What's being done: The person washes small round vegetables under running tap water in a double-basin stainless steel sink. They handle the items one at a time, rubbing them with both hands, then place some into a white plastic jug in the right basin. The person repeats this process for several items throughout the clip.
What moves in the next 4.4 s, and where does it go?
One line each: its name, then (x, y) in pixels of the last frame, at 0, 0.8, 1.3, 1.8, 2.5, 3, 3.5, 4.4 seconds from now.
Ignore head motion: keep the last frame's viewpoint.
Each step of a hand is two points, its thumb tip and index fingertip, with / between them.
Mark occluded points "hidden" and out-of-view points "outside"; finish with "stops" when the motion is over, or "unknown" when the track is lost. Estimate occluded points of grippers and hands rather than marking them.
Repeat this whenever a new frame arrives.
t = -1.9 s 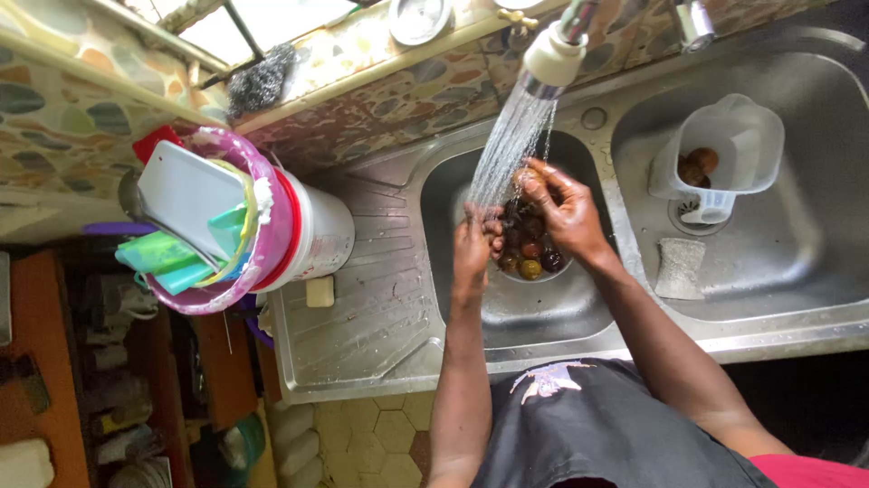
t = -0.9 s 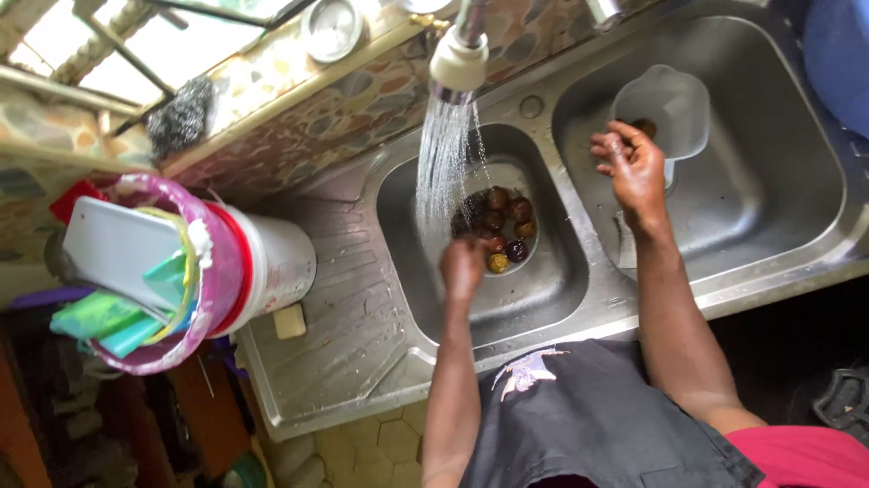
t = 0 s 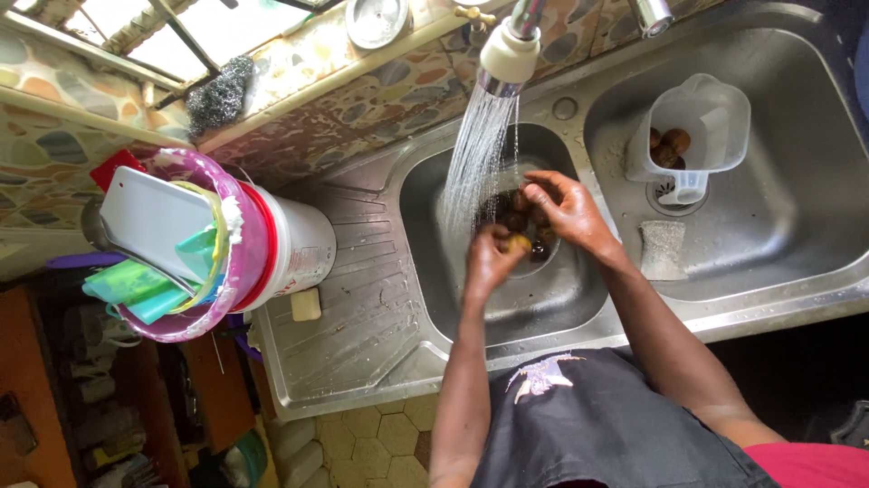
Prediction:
yellow round fruit: (517, 245) (474, 218) (493, 201) (480, 211) (481, 209) (470, 208) (471, 205) hidden
left hand: (525, 245)/(509, 234) (455, 206)/(468, 219) (485, 212)/(481, 216) (465, 202)/(476, 228) (444, 212)/(453, 234) (343, 302)/(355, 293) (352, 279)/(361, 288) (469, 194)/(479, 186)
right hand: (527, 186)/(526, 171) (487, 207)/(474, 195) (506, 178)/(494, 214) (485, 184)/(480, 209) (484, 183)/(480, 208) (474, 191)/(471, 201) (476, 193)/(477, 199) (489, 186)/(471, 194)

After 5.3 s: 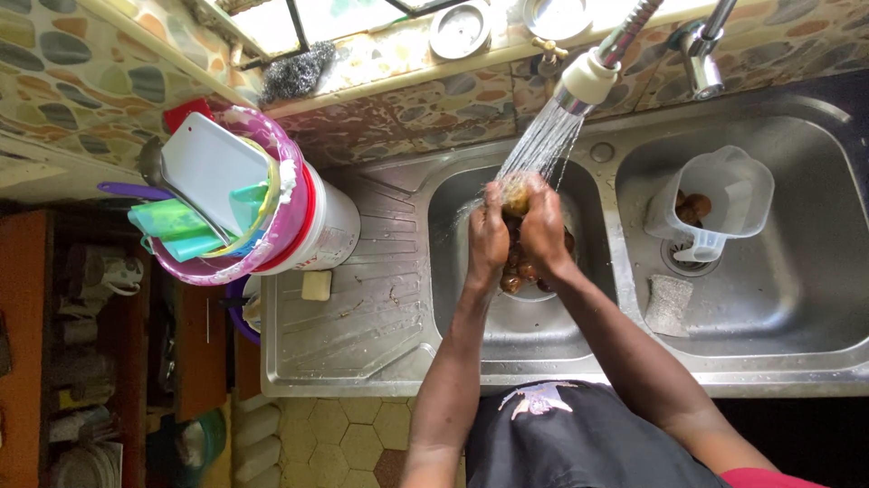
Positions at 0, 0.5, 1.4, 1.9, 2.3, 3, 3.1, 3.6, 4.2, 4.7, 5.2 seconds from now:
yellow round fruit: (515, 198) (509, 217) (504, 218) (502, 218) (494, 217) (483, 216) (492, 222) (522, 217) (711, 211) stops
left hand: (493, 189)/(519, 197) (480, 206)/(503, 202) (513, 204)/(529, 217) (480, 206)/(515, 219) (495, 199)/(514, 219) (493, 203)/(489, 203) (479, 203)/(490, 210) (496, 204)/(482, 197) (509, 251)/(490, 240) (495, 269)/(487, 265) (521, 288)/(514, 294)
right hand: (528, 184)/(513, 190) (500, 209)/(493, 211) (510, 200)/(490, 200) (508, 193)/(481, 215) (518, 200)/(502, 198) (510, 205)/(498, 174) (502, 215)/(492, 188) (517, 233)/(522, 204) (709, 201)/(725, 199) (621, 214)/(632, 195) (556, 231)/(554, 217)

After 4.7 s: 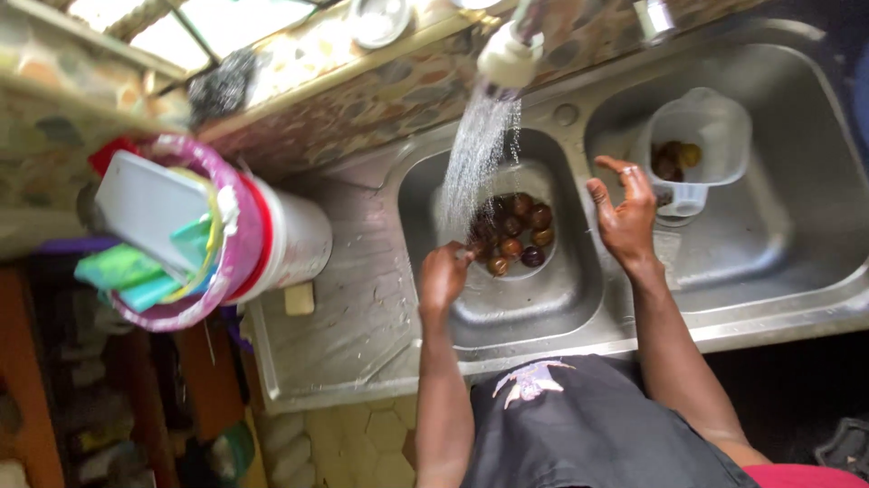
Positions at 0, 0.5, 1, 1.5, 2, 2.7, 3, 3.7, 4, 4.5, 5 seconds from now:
orange-brown round fruit: (497, 266) (504, 262) (511, 258) (520, 264) (496, 222) (502, 220) (497, 219) (485, 215) (493, 217) (509, 221) (492, 216)
cream and chrome faucet spray head: (506, 61) (506, 61) (506, 61) (536, 86) (544, 75) stops
left hand: (474, 253)/(467, 249) (506, 265)/(500, 271) (507, 262)/(505, 264) (507, 268)/(515, 258) (481, 223)/(489, 208) (491, 205)/(513, 219) (477, 198)/(510, 203) (461, 205)/(492, 206) (497, 206)/(513, 220) (494, 209)/(514, 210) (497, 208)/(519, 226)
right hand: (588, 181)/(598, 158) (524, 208)/(521, 194) (554, 110)/(529, 93) (558, 88)/(520, 62) (511, 202)/(503, 191) (513, 191)/(484, 203) (499, 204)/(478, 203) (484, 212)/(466, 221) (504, 186)/(490, 225) (513, 191)/(487, 204) (506, 201)/(495, 221)

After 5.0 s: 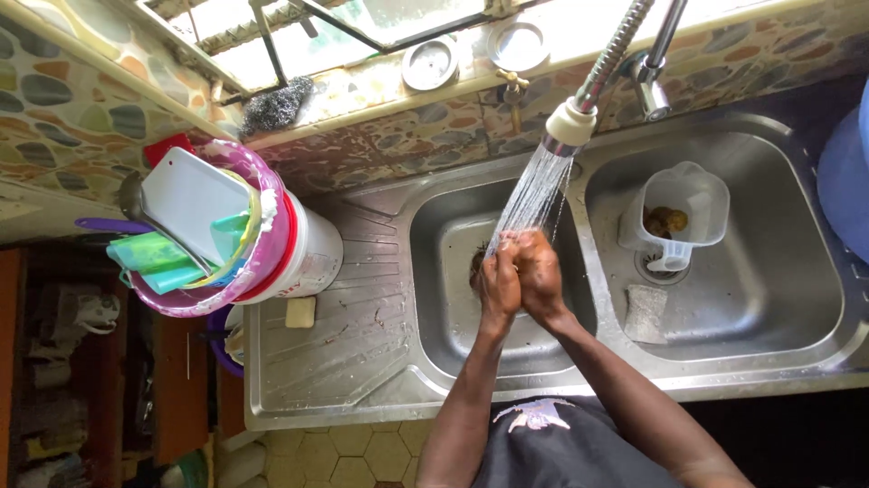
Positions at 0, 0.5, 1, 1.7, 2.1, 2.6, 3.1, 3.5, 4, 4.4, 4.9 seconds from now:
orange-brown round fruit: (504, 249) (489, 243) (507, 243) (509, 247) (499, 238) (498, 241) (509, 247) (508, 251) (508, 256) (501, 249) (649, 201)
left hand: (510, 242)/(526, 263) (472, 239)/(503, 245) (505, 238)/(506, 242) (493, 238)/(499, 266) (480, 235)/(486, 253) (492, 241)/(491, 240) (498, 236)/(488, 250) (507, 244)/(496, 263) (472, 241)/(480, 260) (369, 293)/(344, 297) (379, 284)/(357, 280)
right hand: (519, 237)/(506, 254) (490, 246)/(479, 226) (523, 223)/(516, 217) (522, 223)/(505, 245) (499, 241)/(502, 223) (539, 225)/(527, 223) (514, 234)/(495, 243) (506, 242)/(502, 256) (514, 241)/(503, 247) (515, 245)/(495, 225) (622, 207)/(658, 185)

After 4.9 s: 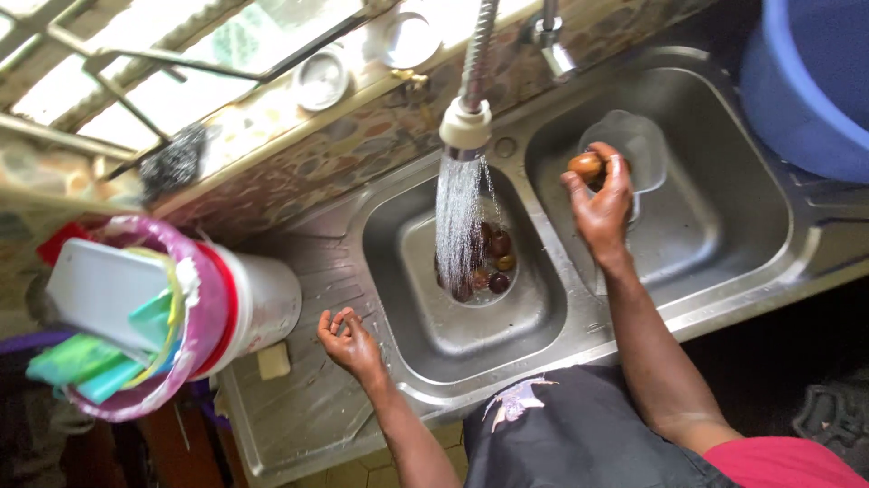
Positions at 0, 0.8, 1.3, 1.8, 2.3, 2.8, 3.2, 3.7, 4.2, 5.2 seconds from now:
left hand: (349, 311)/(326, 313) (464, 291)/(449, 280) (449, 256)/(449, 246) (438, 244)/(458, 260) (454, 247)/(459, 247) (435, 250)/(452, 248) (445, 246)/(456, 253) (437, 239)/(461, 244) (428, 248)/(461, 250) (436, 244)/(463, 255)
right hand: (562, 175)/(591, 145) (501, 222)/(505, 199) (460, 246)/(460, 240) (442, 281)/(436, 260) (449, 256)/(432, 251) (450, 243)/(438, 247) (447, 244)/(429, 241) (468, 235)/(457, 245) (450, 242)/(443, 265) (453, 239)/(443, 263)

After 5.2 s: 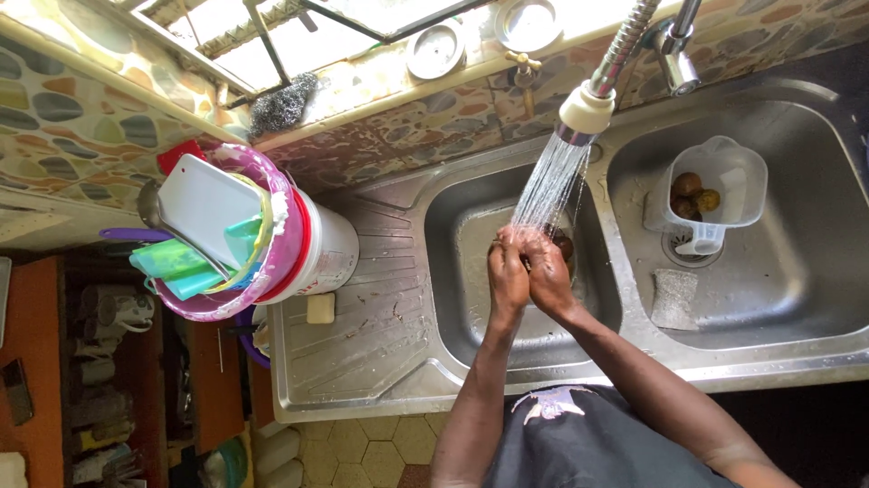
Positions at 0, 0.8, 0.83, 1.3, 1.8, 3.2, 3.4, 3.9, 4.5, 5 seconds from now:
left hand: (508, 233)/(531, 250) (525, 225)/(526, 222) (524, 226)/(522, 224) (486, 213)/(526, 232) (515, 243)/(500, 223) (483, 235)/(484, 253) (426, 249)/(436, 276) (374, 290)/(388, 296) (513, 234)/(528, 235) (512, 230)/(538, 244)
right hand: (526, 232)/(510, 253) (523, 236)/(515, 223) (525, 237)/(516, 225) (510, 254)/(502, 244) (525, 235)/(524, 228) (543, 221)/(543, 236) (543, 224)/(542, 237) (535, 230)/(539, 235) (526, 234)/(512, 214) (524, 262)/(528, 240)

